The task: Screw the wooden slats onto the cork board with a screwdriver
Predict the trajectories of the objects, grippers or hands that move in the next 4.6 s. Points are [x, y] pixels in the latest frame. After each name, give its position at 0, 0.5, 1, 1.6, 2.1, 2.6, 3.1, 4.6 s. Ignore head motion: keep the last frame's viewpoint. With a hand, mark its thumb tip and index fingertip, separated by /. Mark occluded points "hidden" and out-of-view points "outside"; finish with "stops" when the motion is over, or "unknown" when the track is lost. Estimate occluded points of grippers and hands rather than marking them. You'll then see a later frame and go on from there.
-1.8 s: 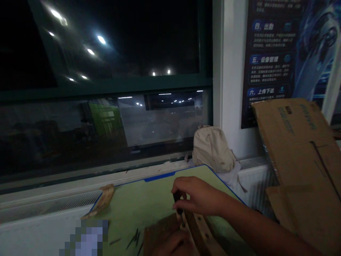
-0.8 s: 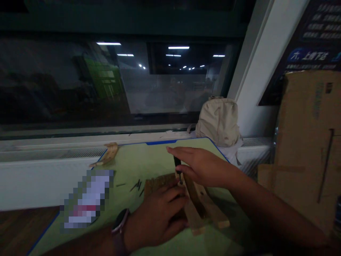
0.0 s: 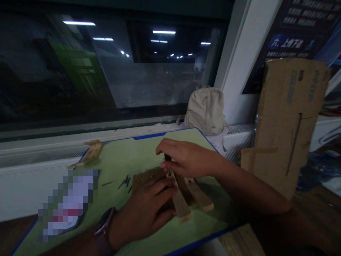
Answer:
right hand: [163, 163]/[159, 158] [160, 167]/[169, 159] [165, 161]/[159, 158] [171, 153]/[165, 151] [161, 156]/[173, 152] [166, 159]/[155, 151] [170, 153]/[162, 148] [161, 163]/[172, 156]

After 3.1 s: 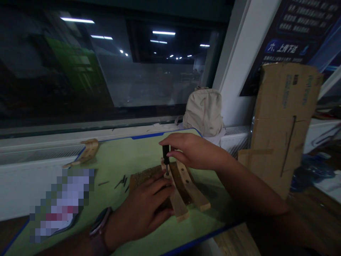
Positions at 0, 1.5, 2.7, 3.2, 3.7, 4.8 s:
right hand: [168, 154]/[160, 148] [159, 163]/[170, 156] [159, 163]/[159, 154] [158, 162]/[168, 153] [169, 166]/[158, 163] [157, 166]/[165, 152]

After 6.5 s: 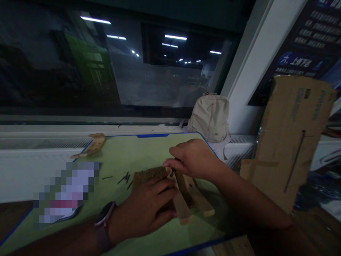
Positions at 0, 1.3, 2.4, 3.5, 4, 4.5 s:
small black-handled screwdriver: [175, 164] [175, 163] [174, 164] [176, 160] [179, 158] [181, 159]
right hand: [161, 166]/[175, 159] [163, 162]/[175, 156] [174, 162]/[167, 164] [175, 164]/[172, 164] [174, 162]/[176, 158] [172, 164]/[181, 160]

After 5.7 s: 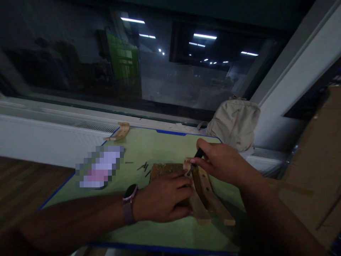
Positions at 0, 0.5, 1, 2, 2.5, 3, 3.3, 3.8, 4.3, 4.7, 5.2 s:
small black-handled screwdriver: [197, 157] [195, 161] [192, 159] [192, 160] [191, 161] [192, 160] [195, 160] [194, 163] [193, 158] [198, 158] [197, 159]
left hand: [195, 214]/[194, 199] [195, 214]/[194, 198] [195, 214]/[197, 197] [181, 208]/[192, 196] [183, 206]/[195, 196] [182, 204]/[197, 194] [180, 202]/[196, 191] [183, 208]/[198, 194] [181, 204]/[198, 195] [181, 203]/[199, 195] [186, 205]/[198, 196]
right hand: [192, 159]/[198, 151] [196, 165]/[190, 160] [190, 164]/[187, 157] [190, 167]/[190, 158] [191, 161]/[180, 153] [189, 162]/[181, 152] [187, 166]/[187, 161] [192, 163]/[191, 159] [184, 158]/[187, 152] [198, 157]/[194, 154] [188, 159]/[196, 157]

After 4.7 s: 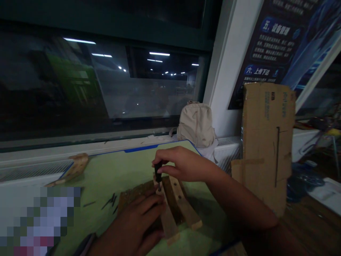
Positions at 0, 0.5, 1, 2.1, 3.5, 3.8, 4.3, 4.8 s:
small black-handled screwdriver: [158, 171] [159, 172] [161, 172] [162, 174] [159, 179] [161, 171] [160, 172] [164, 174]
left hand: [156, 226]/[171, 208] [159, 227]/[170, 209] [162, 228]/[170, 209] stops
right hand: [159, 170]/[154, 168] [148, 177]/[160, 169] [155, 172]/[154, 170] [164, 175]/[157, 179] [154, 173]/[160, 175] [158, 171]/[155, 165] [167, 165]/[157, 167] [164, 167]/[170, 168]

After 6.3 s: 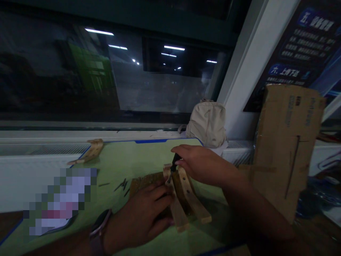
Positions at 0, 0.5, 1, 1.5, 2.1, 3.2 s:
small black-handled screwdriver: [175, 163] [177, 169] [175, 169] [172, 168] [169, 169] [170, 171]
right hand: [177, 161]/[173, 156] [171, 165]/[182, 166] [169, 162]/[182, 165] [165, 166]/[173, 168] [163, 174]/[168, 169] [172, 173]/[166, 177]

